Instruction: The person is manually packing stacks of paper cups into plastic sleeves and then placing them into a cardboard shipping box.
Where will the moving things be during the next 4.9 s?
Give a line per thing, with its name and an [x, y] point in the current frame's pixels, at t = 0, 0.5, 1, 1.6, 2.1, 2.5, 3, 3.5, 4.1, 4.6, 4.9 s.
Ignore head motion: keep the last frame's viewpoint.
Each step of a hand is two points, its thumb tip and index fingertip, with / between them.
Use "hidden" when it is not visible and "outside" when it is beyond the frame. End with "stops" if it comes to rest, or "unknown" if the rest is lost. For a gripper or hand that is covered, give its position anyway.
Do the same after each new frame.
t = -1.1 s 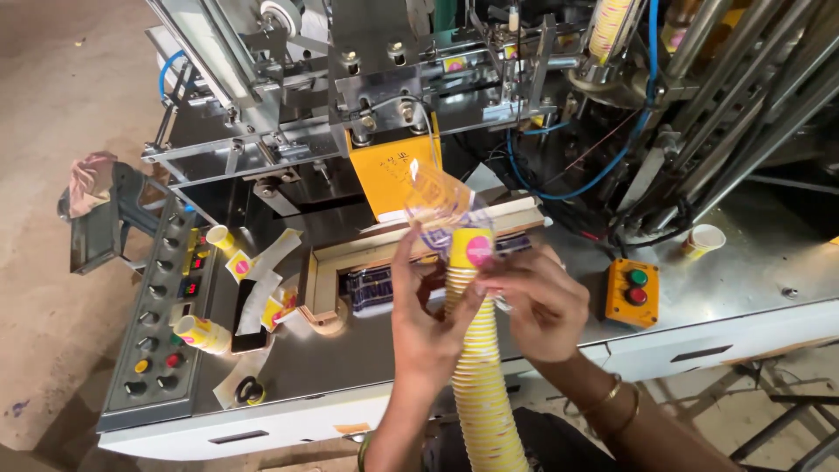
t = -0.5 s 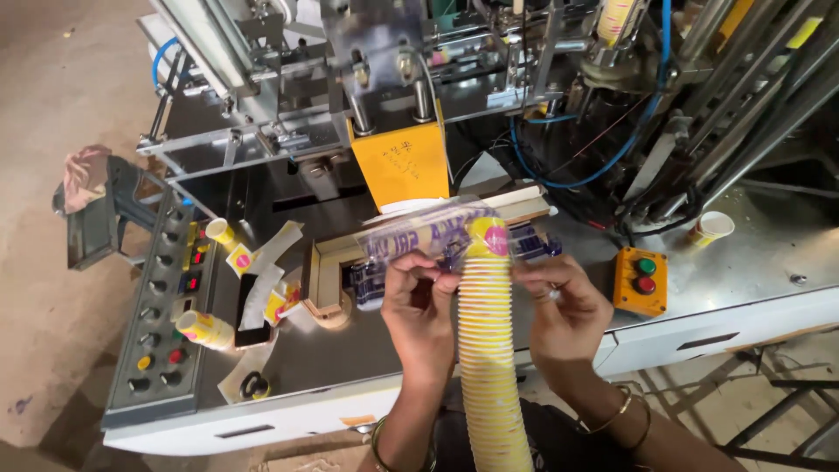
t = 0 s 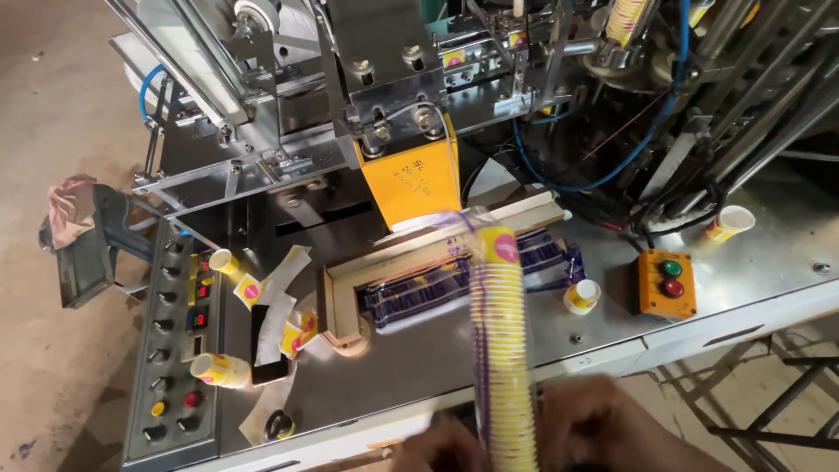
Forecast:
stack of yellow paper cups: [505, 361] [494, 398] [480, 339] [474, 340] [470, 378] [479, 390] [477, 343] [497, 371] [462, 375] [472, 361] [477, 354]
clear plastic sleeve with purple print: [498, 344] [492, 391] [481, 334] [478, 334] [473, 372] [482, 384] [484, 337] [502, 364] [469, 373] [475, 359] [478, 350]
left hand: [476, 455]/[467, 457] [466, 440]/[458, 434] [466, 327]/[458, 310] [458, 293]/[453, 278] [463, 312]/[458, 295] [466, 329]/[464, 311] [444, 329]/[460, 299] [474, 386]/[481, 353] [435, 347]/[436, 374] [462, 369]/[470, 360] [483, 361]/[477, 347]
right hand: [545, 447]/[560, 449] [516, 465]/[540, 455] [501, 321]/[519, 321] [521, 306]/[526, 305] [508, 343]/[524, 345] [523, 366]/[533, 355] [529, 304]/[538, 297] [535, 320]/[528, 312] [530, 361]/[528, 361] [469, 386]/[465, 377] [476, 378]/[478, 340]

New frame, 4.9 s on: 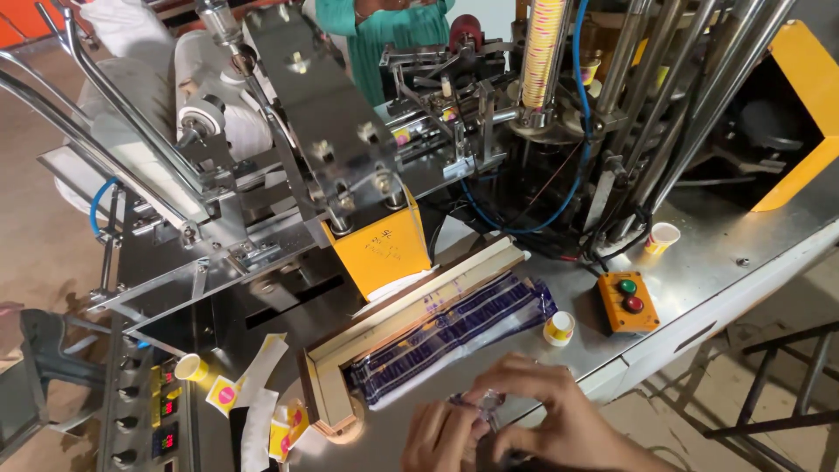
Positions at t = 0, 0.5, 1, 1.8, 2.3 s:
stack of yellow paper cups: [477, 417] [488, 405] [476, 419] outside outside
clear plastic sleeve with purple print: [477, 413] [489, 407] [476, 416] outside outside
left hand: [482, 423]/[473, 409] [470, 424]/[474, 409] [458, 409]/[459, 400] outside/[432, 442] outside
right hand: [484, 444]/[477, 403] [499, 424]/[502, 405] [488, 450]/[492, 417] [457, 469]/outside [431, 439]/[438, 449]

